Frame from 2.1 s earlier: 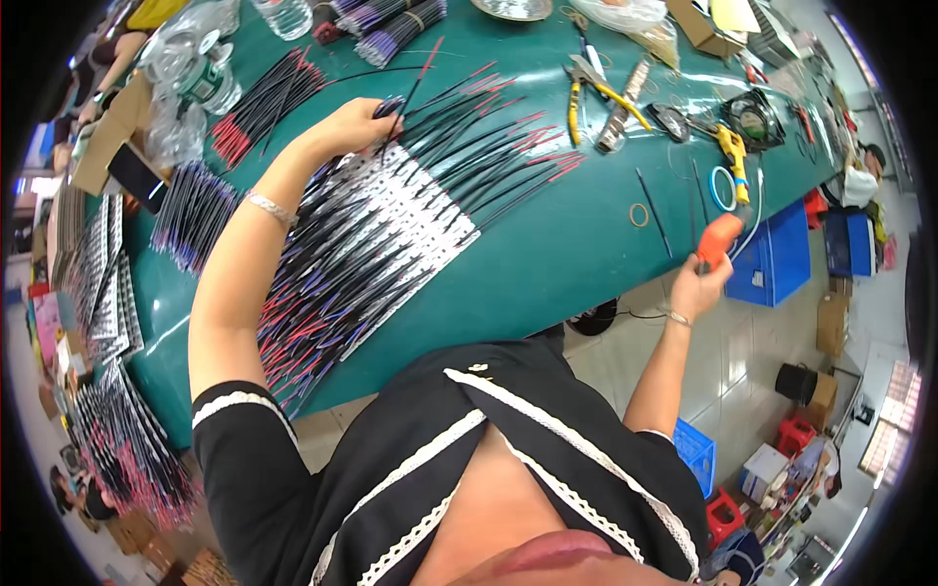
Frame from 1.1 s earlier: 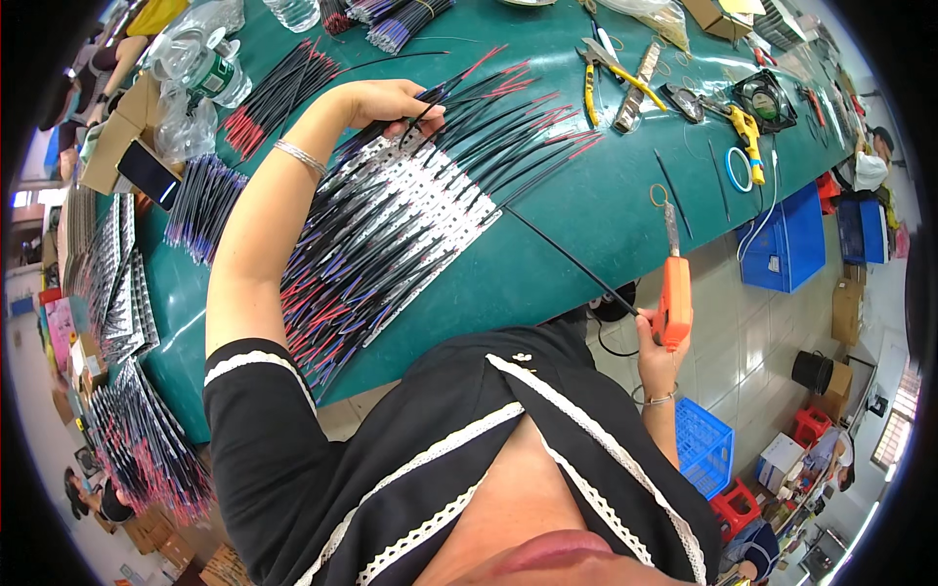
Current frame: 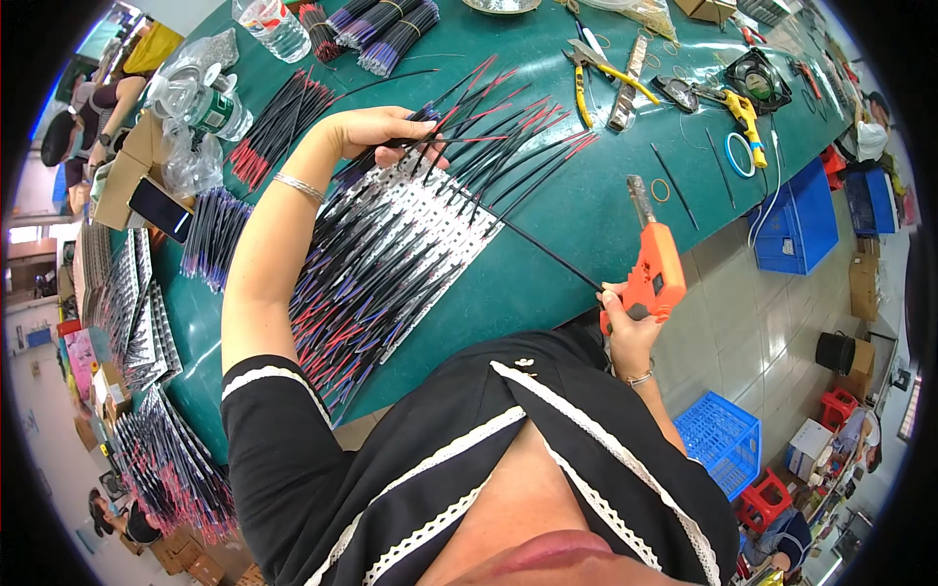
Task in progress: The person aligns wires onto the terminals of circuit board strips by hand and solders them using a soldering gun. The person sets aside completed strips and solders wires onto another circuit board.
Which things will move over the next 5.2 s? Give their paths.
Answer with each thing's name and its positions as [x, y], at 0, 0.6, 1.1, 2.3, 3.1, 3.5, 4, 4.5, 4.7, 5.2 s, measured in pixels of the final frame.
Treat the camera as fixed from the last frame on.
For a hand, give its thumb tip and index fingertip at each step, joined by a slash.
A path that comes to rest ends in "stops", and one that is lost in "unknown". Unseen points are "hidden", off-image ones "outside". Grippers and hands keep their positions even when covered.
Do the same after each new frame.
orange soldering gun: [657, 271] [659, 265] [543, 260] [759, 214] [754, 201] [749, 199] [724, 193] [621, 268] [612, 274] [597, 280]
bundle of blue-tipped black wires: [385, 144] [370, 149] [318, 200] [360, 219] [365, 229] [414, 264] [423, 271] [426, 275] [431, 272] [434, 272]
long black cable piece: [544, 251] [535, 232] [455, 255] [695, 142] [676, 156] stops
white circuit board panel with wires: [399, 245] [399, 245] [399, 245] [388, 242] [377, 244] stops
left hand: [434, 123]/[434, 147] [419, 123]/[423, 149] [360, 176]/[363, 201] [313, 195]/[339, 198] [342, 173]/[370, 188] [418, 213]/[421, 220] [457, 253]/[453, 250] [453, 262]/[443, 251] stops
right hand: [605, 294]/[612, 285] [606, 282]/[628, 260] [528, 300]/[540, 266] [715, 210]/[731, 202] [717, 203]/[735, 194] [706, 204]/[719, 192] [701, 212]/[696, 186] [606, 305]/[598, 296] [597, 313]/[593, 307] [582, 318]/[578, 300]

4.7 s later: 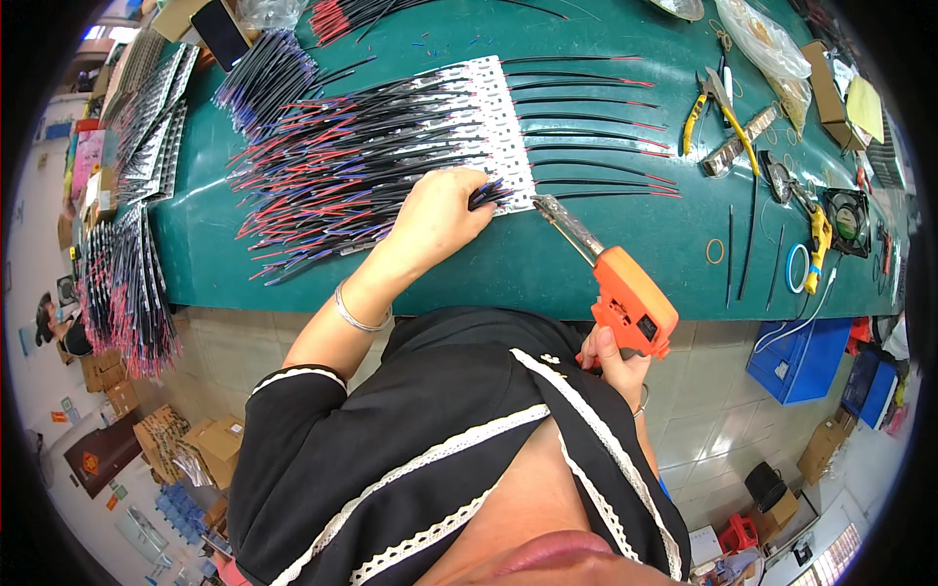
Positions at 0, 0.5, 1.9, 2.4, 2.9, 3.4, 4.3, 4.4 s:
orange soldering gun: [633, 300] [616, 298] [616, 302] [607, 298] [630, 303] [632, 288] [617, 284] [617, 284]
bundle of blue-tipped black wires: [460, 202] [463, 204] [471, 203] [474, 205] [474, 206] [445, 168] [455, 185] [455, 185]
left hand: [489, 206]/[485, 192] [491, 206]/[483, 194] [494, 206]/[488, 197] [494, 209]/[489, 201] [494, 211]/[491, 201] [481, 161]/[466, 148] [488, 185]/[475, 175] [487, 185]/[475, 174]
right hand: [599, 329]/[598, 320] [583, 325]/[587, 305] [583, 330]/[587, 310] [575, 326]/[581, 307] [592, 330]/[595, 318] [599, 317]/[597, 303] [581, 312]/[586, 291] [581, 312]/[586, 291]

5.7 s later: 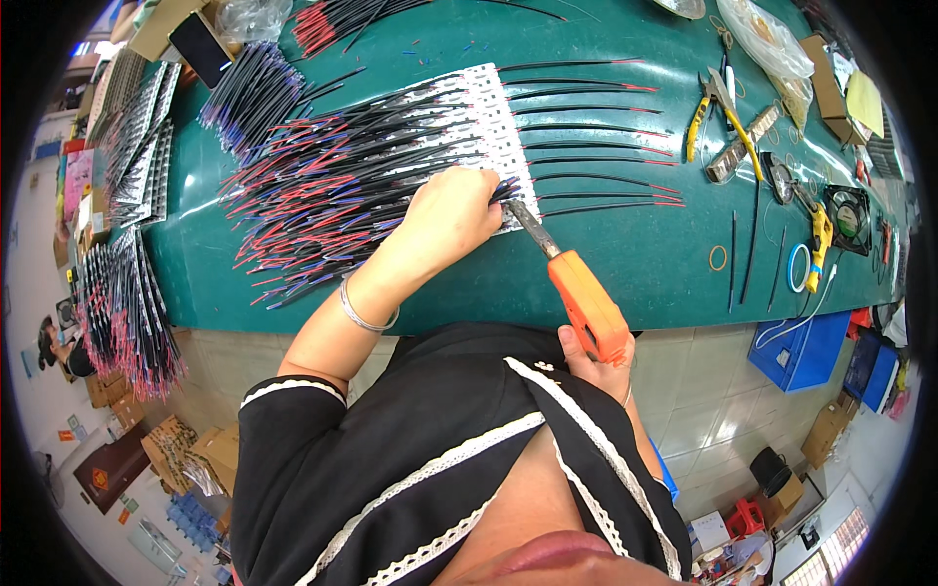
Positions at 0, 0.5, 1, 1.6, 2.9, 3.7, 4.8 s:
orange soldering gun: [589, 303] [613, 303] [603, 302] [627, 305] [675, 295] [628, 284] [607, 277]
bundle of blue-tipped black wires: [469, 202] [470, 203] [471, 206] [472, 206] [534, 159] [457, 179] [468, 187]
left hand: [495, 204]/[481, 199] [494, 205]/[481, 199] [496, 210]/[480, 204] [498, 209]/[482, 203] [559, 167]/[552, 161] [480, 180]/[464, 179] [485, 190]/[470, 185]
right hand: [562, 327]/[577, 307] [578, 332]/[587, 309] [572, 331]/[576, 314] [591, 331]/[595, 312] [636, 311]/[637, 305] [597, 317]/[596, 294] [577, 309]/[578, 293]

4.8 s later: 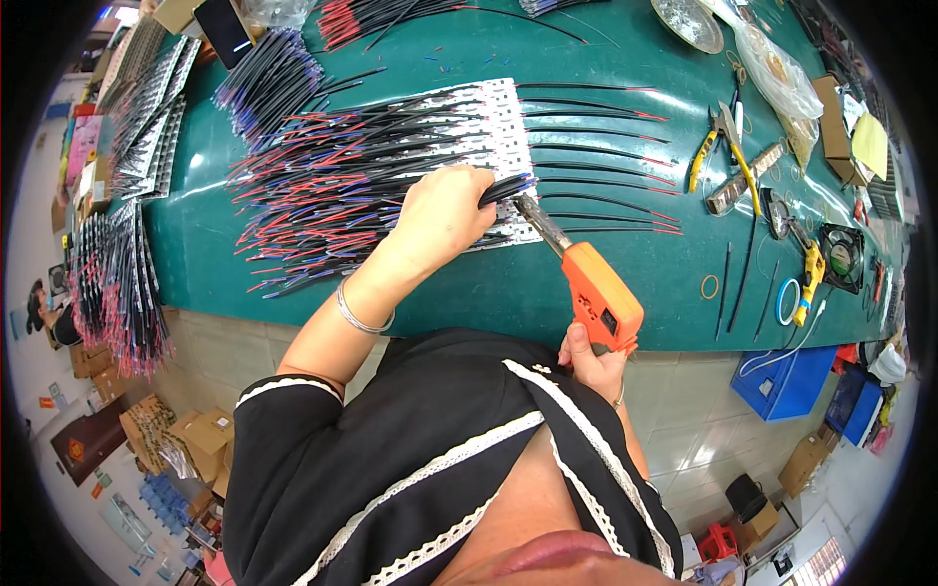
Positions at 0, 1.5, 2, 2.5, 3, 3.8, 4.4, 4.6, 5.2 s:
orange soldering gun: [601, 296] [609, 301] [599, 300] [630, 302] [640, 286] [599, 278] [580, 284] [594, 283] [602, 280]
bundle of blue-tipped black wires: [475, 198] [482, 196] [483, 197] [483, 198] [458, 164] [468, 178] stops
left hand: [491, 202]/[477, 196] [490, 204]/[485, 194] [491, 205]/[486, 194] [488, 208]/[483, 195] [481, 164]/[475, 153] [485, 186]/[479, 171] stops
right hand: [569, 325]/[571, 309] [574, 329]/[579, 308] [566, 325]/[572, 308] [597, 324]/[592, 320] [606, 308]/[596, 320] [568, 306]/[568, 294] [549, 310]/[566, 292] [556, 312]/[568, 294] [567, 310]/[573, 290]

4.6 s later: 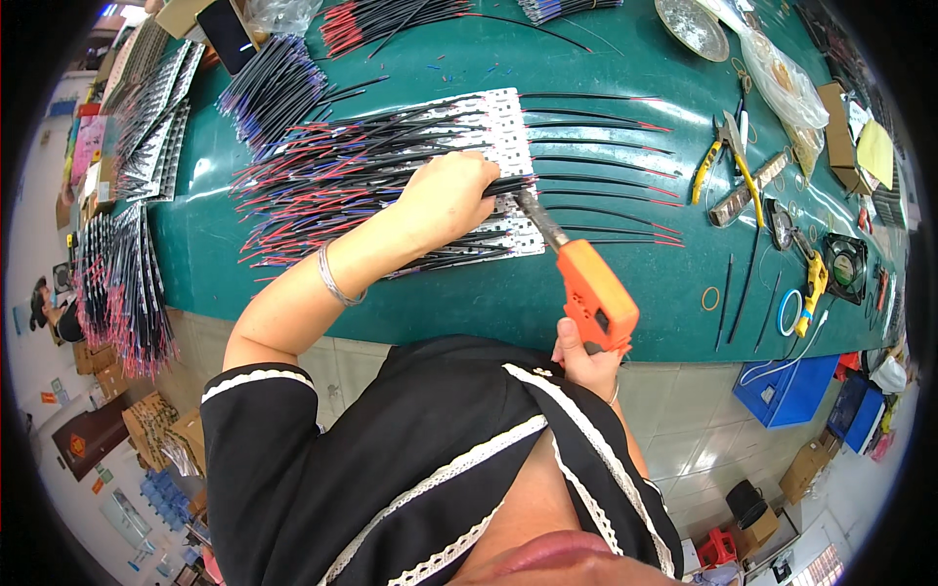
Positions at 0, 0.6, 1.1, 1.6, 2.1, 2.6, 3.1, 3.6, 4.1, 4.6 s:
orange soldering gun: [595, 294] [603, 292] [596, 295] [662, 282] [634, 275] [615, 270] [600, 268] [583, 273] [611, 274] [602, 272]
bundle of blue-tipped black wires: [476, 190] [478, 189] [479, 190] [465, 177] [454, 156] [455, 162] [464, 170] [470, 169] stops
left hand: [489, 199]/[485, 185] [488, 201]/[487, 187] [488, 202]/[484, 189] [493, 183]/[482, 170] [483, 165]/[484, 160] [482, 174]/[471, 161] [480, 180]/[474, 167] [481, 180]/[477, 169] [484, 178]/[482, 165] [483, 178]/[485, 168]
right hand: [556, 323]/[569, 305] [567, 322]/[574, 301] [563, 322]/[569, 309] [621, 318]/[623, 272] [589, 309]/[594, 282] [579, 302]/[582, 295] [564, 302]/[567, 292] [550, 303]/[562, 284] [576, 303]/[579, 292] [569, 303]/[572, 293]

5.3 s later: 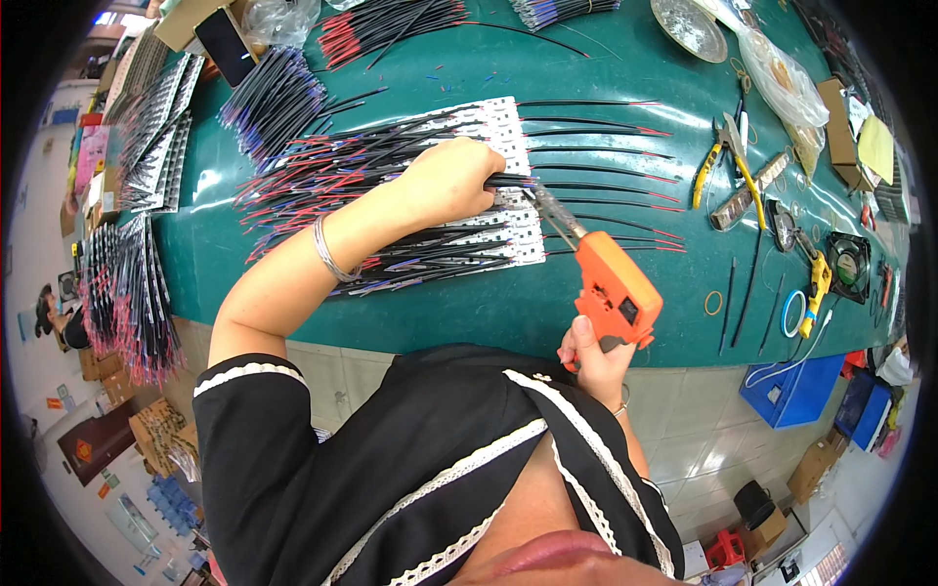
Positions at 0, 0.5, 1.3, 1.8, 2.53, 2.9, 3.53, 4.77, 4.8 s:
orange soldering gun: [616, 287] [675, 256] [603, 255] [594, 255] [613, 262] [601, 260] [590, 263] stops
bundle of blue-tipped black wires: [478, 179] [455, 158] [463, 162] [469, 163] [470, 165] [467, 165] [469, 166] [464, 156] [464, 156]
left hand: [486, 194]/[485, 180] [486, 165]/[481, 152] [484, 171]/[478, 159] [484, 172]/[477, 163] [484, 174]/[472, 162] [485, 173]/[478, 159] [485, 174]/[474, 163] stops
right hand: [577, 316]/[583, 302] [627, 284]/[636, 253] [570, 288]/[572, 278] [562, 287]/[569, 281] [573, 293]/[581, 276] [568, 289]/[570, 284] [555, 296]/[568, 278] [562, 296]/[563, 288] [562, 295]/[563, 288]

